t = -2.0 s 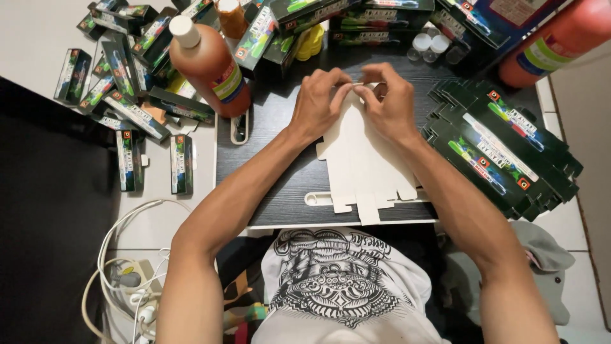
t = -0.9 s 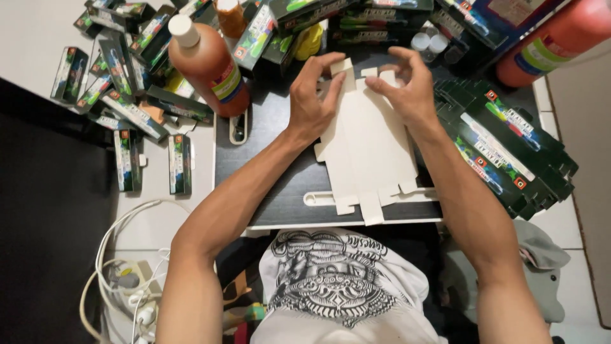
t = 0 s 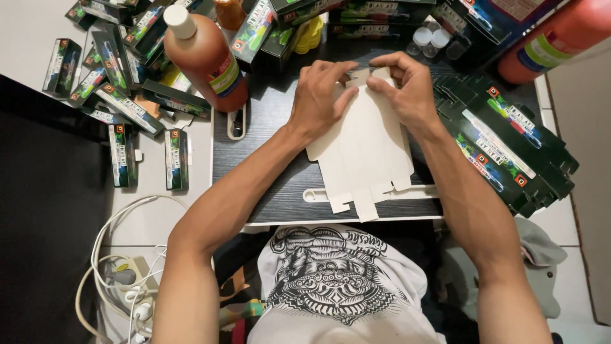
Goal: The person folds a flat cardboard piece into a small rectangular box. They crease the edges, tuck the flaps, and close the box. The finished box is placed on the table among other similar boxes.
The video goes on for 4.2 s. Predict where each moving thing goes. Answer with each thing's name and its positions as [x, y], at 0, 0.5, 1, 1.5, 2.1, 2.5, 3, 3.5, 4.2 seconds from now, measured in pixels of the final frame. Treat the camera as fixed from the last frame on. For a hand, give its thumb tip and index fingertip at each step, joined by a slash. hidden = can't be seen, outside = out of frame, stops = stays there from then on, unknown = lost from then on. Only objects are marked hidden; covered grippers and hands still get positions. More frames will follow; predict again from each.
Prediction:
left hand: [353, 91]/[355, 64] [353, 81]/[357, 63] [359, 89]/[350, 86] [357, 91]/[351, 95] [353, 97]/[359, 80] [355, 101]/[360, 87] [353, 97]/[359, 86] [346, 97]/[353, 67] [354, 87]/[351, 77]
right hand: [366, 87]/[372, 65] [368, 98]/[377, 75] [365, 100]/[375, 79] [365, 96]/[373, 80] [366, 99]/[374, 76] [368, 102]/[375, 80] [367, 97]/[371, 78] [369, 95]/[374, 69] [360, 95]/[367, 76]

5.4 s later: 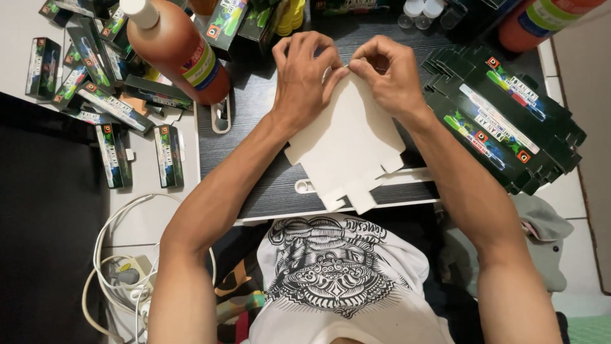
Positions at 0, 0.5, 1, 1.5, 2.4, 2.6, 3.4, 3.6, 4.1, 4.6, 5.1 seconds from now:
foldable cardboard box blank: [343, 133] [350, 134] [350, 79] [389, 47] [358, 114] [345, 113] [335, 120] [336, 119] [339, 126] [339, 127] [337, 120]
left hand: [346, 69]/[335, 72] [347, 72]/[342, 46] [337, 58]/[289, 10] [334, 64]/[317, 46] [327, 77]/[314, 18] [326, 64]/[321, 20] [339, 62]/[336, 57] [339, 60]/[333, 61] [340, 64]/[336, 70] [346, 64]/[337, 66] [353, 61]/[343, 64]
right hand: [350, 66]/[354, 65] [358, 68]/[361, 39] [411, 40]/[406, 23] [474, 12]/[490, 9] [380, 94]/[371, 71] [375, 102]/[362, 70] [343, 76]/[347, 62] [346, 70]/[361, 48] [347, 68]/[351, 64] [353, 64]/[356, 64] [355, 57]/[359, 53]

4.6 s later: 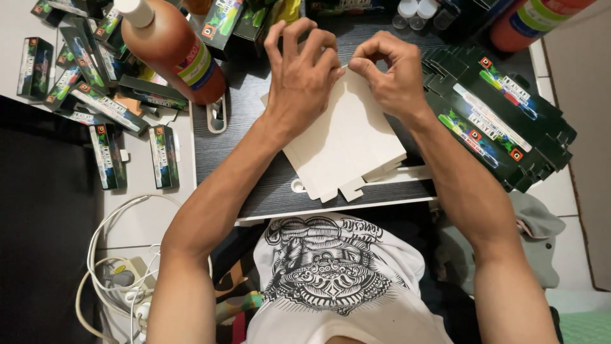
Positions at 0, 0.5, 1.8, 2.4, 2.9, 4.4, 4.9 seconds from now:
foldable cardboard box blank: [337, 127] [334, 121] [349, 121] [340, 122] [341, 124] [349, 119] [352, 120]
left hand: [342, 64]/[334, 66] [350, 61]/[339, 64] [337, 72]/[327, 38] [334, 70]/[329, 67] [334, 69]/[326, 71] [339, 64]/[337, 34] [340, 64]/[344, 40]
right hand: [349, 65]/[353, 64] [351, 57]/[356, 54] [364, 62]/[366, 47] [349, 75]/[354, 47] [344, 73]/[351, 41] [356, 65]/[358, 43] [350, 67]/[353, 55]

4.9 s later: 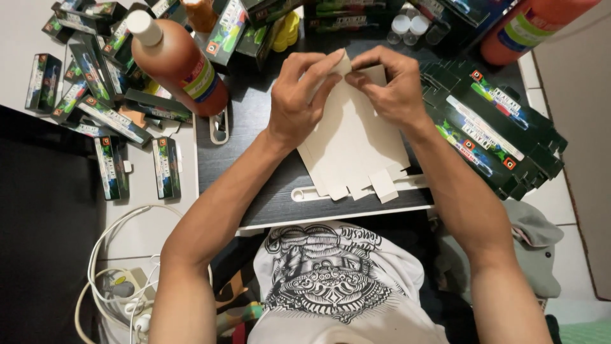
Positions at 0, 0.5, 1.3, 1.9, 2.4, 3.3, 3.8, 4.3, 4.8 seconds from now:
left hand: [337, 77]/[341, 54] [339, 80]/[337, 57] [338, 79]/[338, 60] [339, 78]/[338, 72] [336, 77]/[339, 53] [332, 78]/[337, 49] [337, 85]/[332, 58] [337, 81]/[330, 72] [334, 79]/[327, 79]
right hand: [348, 79]/[350, 68] [349, 82]/[347, 72] [351, 82]/[351, 74] [349, 81]/[349, 74] [342, 85]/[343, 79] [362, 73]/[374, 65] [358, 83]/[377, 52] [360, 77]/[374, 53] [359, 70]/[371, 51]

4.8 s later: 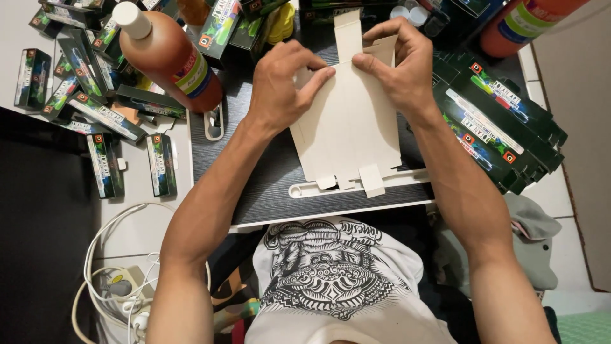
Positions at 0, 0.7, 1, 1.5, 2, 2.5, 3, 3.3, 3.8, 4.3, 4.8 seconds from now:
left hand: [329, 70]/[322, 70] [328, 75]/[325, 70] [327, 75]/[327, 71] [323, 78]/[320, 70] [327, 78]/[326, 75] [320, 78]/[320, 67] [319, 73]/[316, 39] [320, 71]/[313, 63] [314, 65]/[314, 68] [321, 74]/[313, 43] [317, 73]/[317, 33]
right hand: [355, 61]/[367, 41] [349, 70]/[355, 48] [347, 71]/[355, 47] [349, 66]/[359, 44] [345, 72]/[352, 50] [345, 71]/[353, 44] [361, 52]/[375, 27] [367, 49]/[383, 26] [363, 51]/[376, 28] [357, 58]/[369, 35] [361, 65]/[367, 37]

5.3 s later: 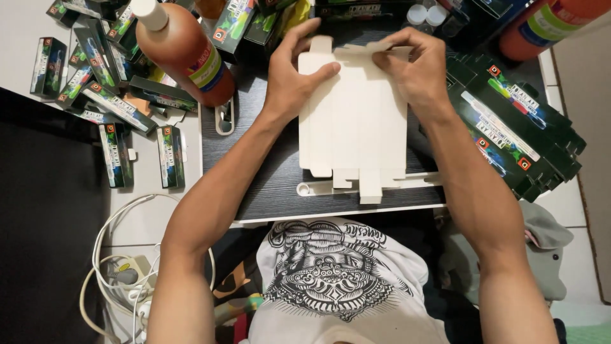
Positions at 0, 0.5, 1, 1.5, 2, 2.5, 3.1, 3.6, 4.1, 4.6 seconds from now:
foldable cardboard box blank: [352, 115] [353, 103] [354, 89] [360, 94] [339, 90] [331, 75] [322, 75] [347, 80] [345, 90] [354, 88]
left hand: [336, 73]/[318, 22] [332, 64]/[331, 59] [332, 61]/[335, 31] [378, 81]/[362, 20] [342, 39]/[341, 14] [313, 14]/outside [302, 23]/[323, 10] [344, 54]/[332, 38] [325, 69]/[309, 36] [368, 79]/[344, 28]
right hand: [371, 59]/[378, 48] [389, 55]/[382, 51] [373, 57]/[372, 35] [379, 44]/[369, 19] [382, 57]/[368, 20] [333, 99]/[335, 91] [345, 83]/[342, 121] [361, 76]/[365, 52] [361, 82]/[370, 39] [361, 59]/[352, 60]

